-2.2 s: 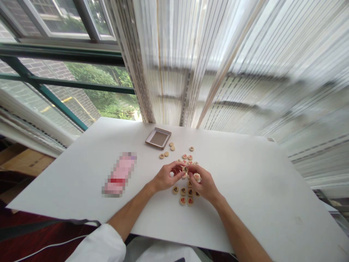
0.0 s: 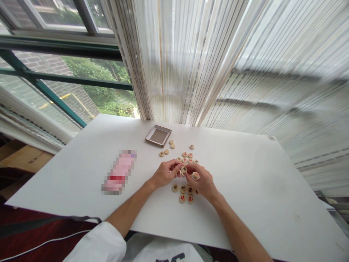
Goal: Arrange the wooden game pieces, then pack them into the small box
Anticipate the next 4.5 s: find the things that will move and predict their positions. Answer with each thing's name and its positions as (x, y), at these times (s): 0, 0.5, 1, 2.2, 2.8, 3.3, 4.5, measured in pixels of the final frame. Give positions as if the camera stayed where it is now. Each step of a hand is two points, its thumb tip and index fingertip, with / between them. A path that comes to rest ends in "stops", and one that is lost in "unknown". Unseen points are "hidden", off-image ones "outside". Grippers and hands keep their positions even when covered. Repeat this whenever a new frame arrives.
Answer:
round wooden chess piece with black character: (184, 170) (185, 168) hidden hidden hidden hidden (177, 211)
left hand: (183, 166)/(185, 167) (184, 162)/(185, 162) (174, 233)/(181, 225) (167, 236)/(171, 226) (166, 239)/(170, 231) (167, 237)/(170, 231) (174, 217)/(176, 208)
right hand: (187, 173)/(185, 168) (189, 168)/(187, 163) (182, 242)/(176, 229) (177, 241)/(170, 236) (172, 238)/(167, 236) (173, 240)/(167, 240) (179, 219)/(178, 209)

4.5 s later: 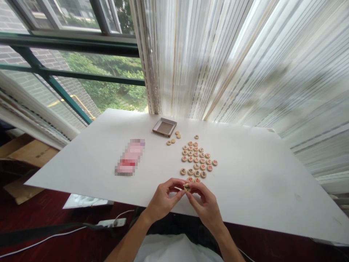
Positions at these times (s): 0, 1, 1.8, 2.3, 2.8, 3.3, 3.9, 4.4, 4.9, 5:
round wooden chess piece with black character: (187, 187) (192, 181) (177, 164) (182, 164) (187, 165) (190, 165) stops
left hand: (185, 191)/(186, 185) (190, 186)/(195, 179) (177, 167)/(178, 165) (180, 166)/(184, 166) (183, 166)/(190, 167) (185, 167)/(193, 166) (183, 169)/(191, 166) (182, 169)/(190, 166) (186, 171)/(190, 164) (186, 170)/(191, 165)
right hand: (189, 194)/(188, 186) (196, 186)/(193, 180) (214, 179)/(212, 176) (213, 180)/(211, 177) (213, 181)/(210, 177) (212, 181)/(210, 178) (204, 183)/(200, 172) (196, 185)/(191, 172) stops

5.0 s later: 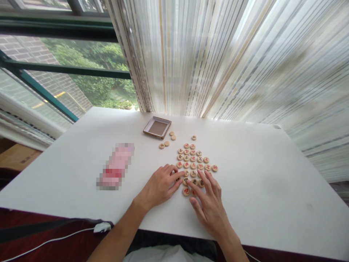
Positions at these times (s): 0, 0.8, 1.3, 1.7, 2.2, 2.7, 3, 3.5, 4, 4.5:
round wooden chess piece with black character: (172, 134) (172, 134) (172, 134) (172, 134) (172, 134) (172, 134) (172, 134) (177, 134) (182, 134) (192, 160)
left hand: (181, 180)/(187, 173) (179, 185)/(185, 174) (177, 183)/(183, 175) (177, 184)/(182, 176) (177, 183)/(181, 176) (177, 177)/(179, 171) (174, 146)/(174, 140) (178, 136)/(176, 134) (184, 137)/(187, 133) (189, 165)/(192, 158)
right hand: (192, 196)/(188, 181) (197, 196)/(192, 184) (193, 200)/(187, 191) (203, 196)/(195, 193) (202, 196)/(194, 192) (205, 195)/(196, 193) (209, 171)/(202, 169) (215, 148)/(209, 149) (213, 151)/(208, 152) (197, 168)/(195, 159)

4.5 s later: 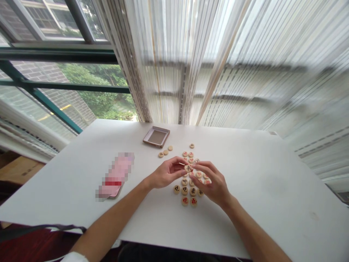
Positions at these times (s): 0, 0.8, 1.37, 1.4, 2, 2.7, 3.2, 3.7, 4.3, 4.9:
round wooden chess piece with black character: (189, 168) (187, 171) (186, 171) (186, 171) (186, 171) (185, 170) (184, 170) (187, 171) (176, 164) (176, 159)
left hand: (187, 173)/(189, 166) (186, 176)/(188, 170) (186, 176)/(188, 169) (187, 177)/(188, 169) (186, 178)/(187, 168) (189, 185)/(193, 177) (183, 177)/(185, 167) (185, 177)/(187, 171) (180, 166)/(177, 164) (177, 163)/(179, 155)
right hand: (194, 176)/(192, 167) (191, 177)/(186, 170) (190, 178)/(187, 169) (190, 178)/(187, 169) (190, 175)/(188, 169) (189, 177)/(190, 178) (194, 172)/(191, 168) (189, 178)/(188, 172) (193, 176)/(190, 169) (196, 172)/(192, 167)

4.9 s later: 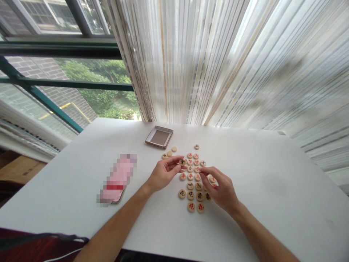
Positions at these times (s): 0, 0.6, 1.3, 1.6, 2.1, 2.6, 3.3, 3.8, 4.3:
round wooden chess piece with black character: (182, 162) (194, 178) (195, 176) (183, 178) (178, 182) (176, 185) (179, 184) stops
left hand: (183, 166)/(185, 157) (196, 186)/(198, 175) (190, 183)/(194, 175) (184, 182)/(187, 178) (181, 183)/(183, 180) (178, 182)/(179, 179) (179, 189)/(182, 183) (179, 187)/(182, 184) (177, 187)/(183, 184)
right hand: (203, 176)/(199, 171) (198, 182)/(197, 177) (201, 177)/(197, 176) (205, 174)/(201, 172) (204, 176)/(199, 174) (204, 176)/(200, 173) (205, 175)/(201, 173) (191, 199)/(184, 196) (191, 200)/(183, 198)

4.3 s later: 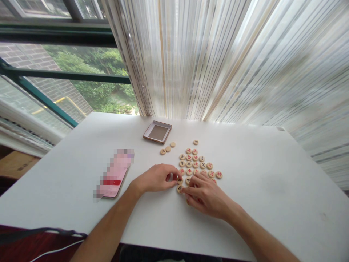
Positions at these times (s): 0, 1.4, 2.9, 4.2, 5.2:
round wooden chess piece with black character: (196, 142) (196, 142) (196, 142) (198, 141) (184, 166)
left hand: (176, 183)/(181, 180) (179, 183)/(183, 180) (178, 174)/(183, 171) (180, 164)/(174, 167) (184, 166)/(185, 163)
right hand: (190, 195)/(181, 193) (190, 195)/(184, 194) (195, 179)/(189, 174) (199, 142)/(196, 139) (189, 175)/(185, 167)

